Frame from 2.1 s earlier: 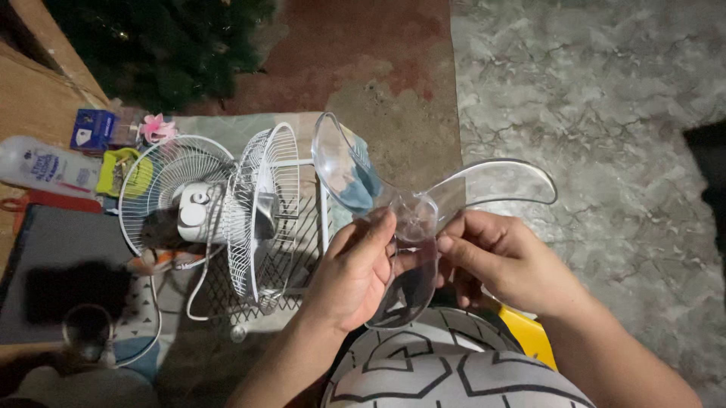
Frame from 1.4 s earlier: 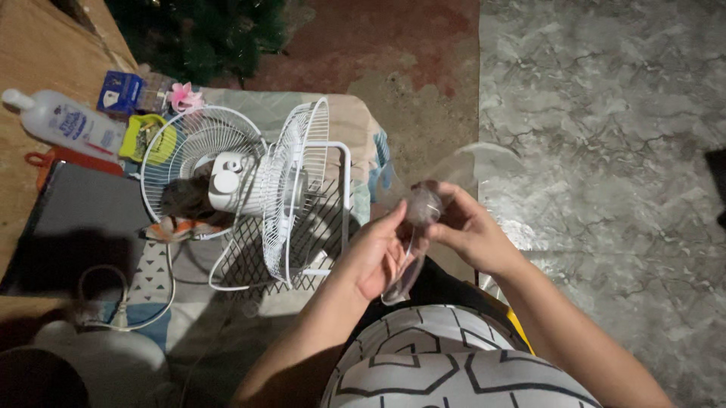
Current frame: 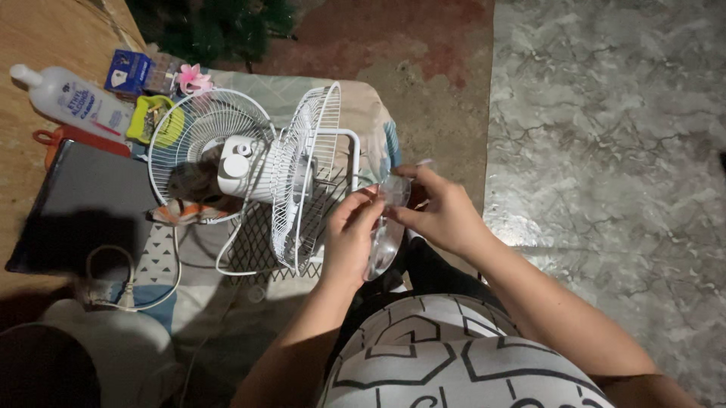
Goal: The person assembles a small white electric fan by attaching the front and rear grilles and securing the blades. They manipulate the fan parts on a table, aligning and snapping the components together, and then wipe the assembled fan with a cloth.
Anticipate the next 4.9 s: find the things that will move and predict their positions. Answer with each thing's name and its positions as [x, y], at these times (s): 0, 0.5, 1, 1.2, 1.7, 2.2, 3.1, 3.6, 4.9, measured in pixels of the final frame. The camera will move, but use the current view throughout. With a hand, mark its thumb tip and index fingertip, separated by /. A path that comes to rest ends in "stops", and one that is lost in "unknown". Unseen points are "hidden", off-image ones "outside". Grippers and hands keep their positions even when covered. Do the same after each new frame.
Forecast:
clear plastic fan blade: [394, 193] [396, 188] [399, 190] [395, 190] [389, 190] [382, 191] [382, 200] [387, 188] [341, 183]
left hand: [380, 203]/[384, 199] [344, 200]/[348, 193] [325, 184]/[332, 177] [326, 185]/[332, 177] [325, 185]/[332, 177] [325, 186]/[332, 177] [330, 184]/[337, 183] [329, 185]/[333, 183] [327, 194]/[345, 180]
right hand: [395, 214]/[398, 173] [397, 202]/[398, 170] [401, 206]/[403, 179] [395, 207]/[398, 176] [384, 210]/[392, 175] [379, 209]/[388, 174] [372, 222]/[391, 177] [385, 209]/[394, 168] [346, 209]/[342, 174]

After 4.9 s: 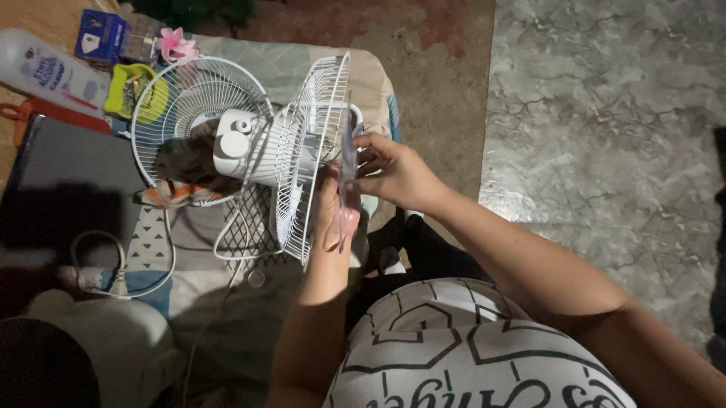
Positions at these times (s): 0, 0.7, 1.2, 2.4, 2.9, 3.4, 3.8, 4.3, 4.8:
clear plastic fan blade: [349, 162] [357, 163] [354, 169] [355, 136] [305, 134] [292, 172] [299, 149] [278, 151] [281, 153]
white electric fan body with rear grille: [278, 151] [279, 155] [292, 159] [294, 131] [246, 117] [218, 120] [226, 121] [223, 128] [225, 121]
left hand: [333, 173]/[350, 158] [333, 170]/[347, 151] [348, 172]/[359, 154] [381, 159]/[361, 156] [313, 155]/[321, 149] [302, 181]/[300, 170] [306, 155]/[306, 153] [287, 147]/[286, 161] [284, 151]/[287, 162]
right hand: [354, 189]/[350, 152] [360, 192]/[347, 155] [359, 192]/[354, 154] [457, 81]/[456, 96] [193, 101]/[199, 118] [161, 105]/[149, 123] [189, 120]/[141, 131] [191, 126]/[162, 144] [192, 122]/[166, 139]

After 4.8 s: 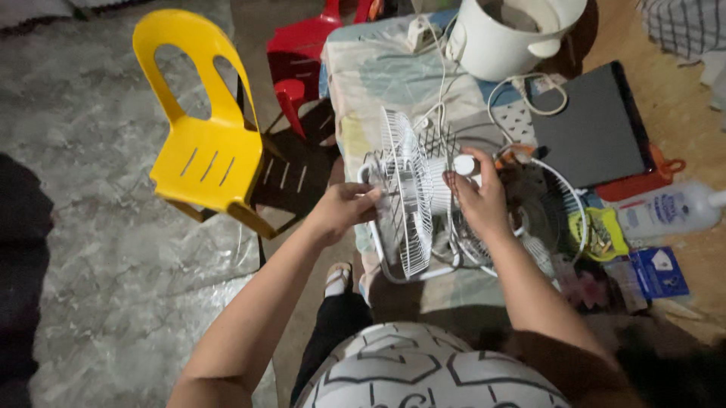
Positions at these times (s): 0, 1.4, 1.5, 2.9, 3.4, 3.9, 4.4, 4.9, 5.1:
clear plastic fan blade: [383, 193] [385, 204] [385, 198] [389, 198] [375, 197] [371, 205] [367, 214] stops
white electric fan body with rear grille: [431, 186] [422, 193] [423, 189] [426, 204] [414, 193] [391, 203] [391, 203] [411, 206] [411, 207]
small white blade cap: [422, 124] [422, 124] [422, 124] hidden [492, 105] [336, 202] [312, 211] [360, 216] [362, 217]
left hand: [376, 188]/[379, 194] [379, 209]/[381, 190] [371, 207]/[376, 192] [378, 201]/[382, 199] [366, 198]/[370, 194] [289, 200]/[314, 191] [300, 216]/[308, 205] [347, 222]/[354, 212] [351, 222]/[357, 210]
right hand: [454, 173]/[463, 151] [468, 171]/[456, 154] [471, 173]/[456, 158] [438, 142]/[430, 122] [482, 110]/[495, 97] [321, 223]/[311, 185] [388, 185]/[395, 152] [440, 185]/[440, 175] [438, 185]/[439, 175]

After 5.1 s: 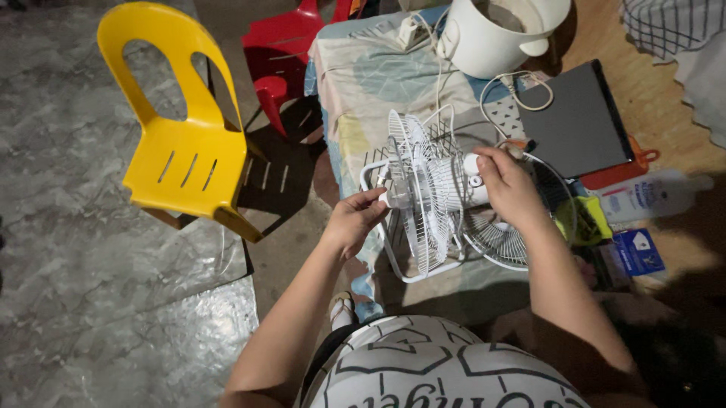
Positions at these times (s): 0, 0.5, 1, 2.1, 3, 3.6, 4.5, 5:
white electric fan body with rear grille: [445, 185] [444, 188] [446, 189] [446, 185] [441, 188] [430, 195] stops
small white blade cap: [387, 198] [388, 198] [392, 204] [394, 197] [389, 198] [384, 201] [379, 192] [334, 242]
left hand: [381, 203]/[385, 191] [386, 204]/[388, 191] [388, 202]/[392, 198] [392, 207]/[387, 189] [385, 194]/[390, 203] [386, 196]/[391, 196] [384, 186]/[394, 185] [312, 245]/[314, 245]
right hand: [480, 160]/[476, 151] [480, 165]/[477, 157] [480, 165]/[477, 157] [482, 161]/[477, 155] [440, 183]/[454, 135] [413, 188]/[424, 185] [418, 190]/[429, 188] [420, 191]/[432, 182]

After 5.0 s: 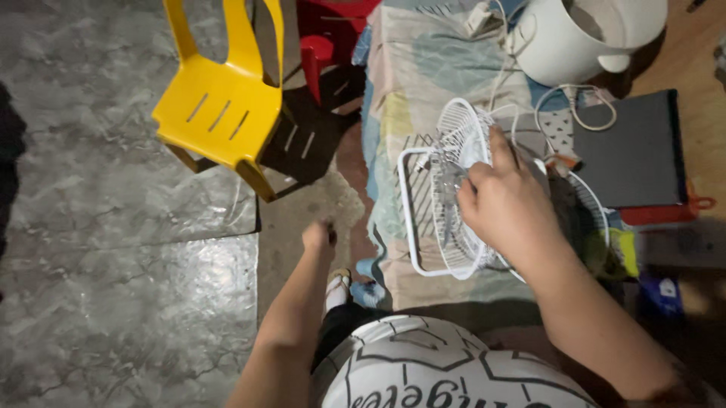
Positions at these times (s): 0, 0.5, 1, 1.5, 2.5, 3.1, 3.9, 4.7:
clear plastic fan blade: [449, 185] [457, 184] [451, 174] [447, 181] [447, 179] [462, 190] [454, 129] [454, 129]
white electric fan body with rear grille: [471, 187] [480, 183] [479, 189] [487, 189] [504, 186] [500, 187] [530, 195] [488, 137]
small white blade cap: [372, 231] [310, 281] stops
left hand: [325, 219]/[328, 219] [311, 246]/[315, 243] [361, 164]/[367, 162] [432, 184]/[433, 177] [432, 177]/[431, 177] [445, 194]/[441, 173] [326, 201]/[328, 198] [290, 303]/[286, 302]
right hand: [465, 184]/[478, 176] [472, 178]/[485, 172] [456, 175]/[470, 170] [464, 171]/[474, 168] [502, 152]/[502, 123] [519, 162]/[522, 152] [557, 184]/[564, 174] [517, 228]/[525, 228]

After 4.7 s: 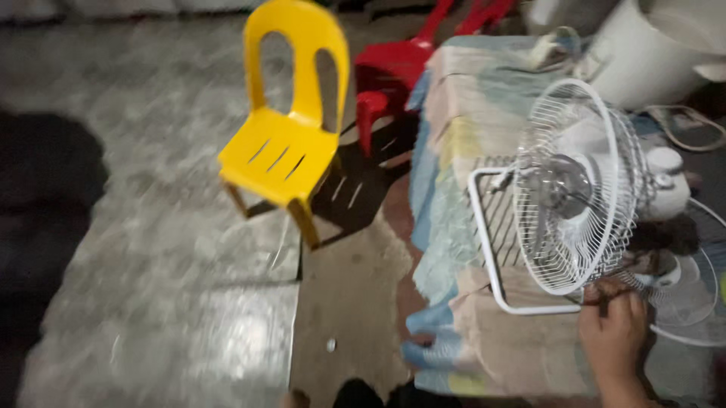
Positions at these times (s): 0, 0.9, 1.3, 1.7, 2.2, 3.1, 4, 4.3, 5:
white electric fan body with rear grille: [607, 185] [607, 185] [607, 185] [607, 185] [607, 185] [510, 273] [521, 253] stops
small white blade cap: [331, 345] [326, 265] [330, 243] [337, 210] [370, 225] [420, 277] [423, 286] [423, 266] [446, 250]
left hand: [315, 373]/[310, 371] [318, 297]/[333, 281] [318, 309]/[325, 296] [350, 232]/[349, 224] [373, 245]/[370, 222] [413, 269]/[418, 248] [408, 269]/[411, 240] [413, 256]/[413, 228] [435, 249]/[438, 227]

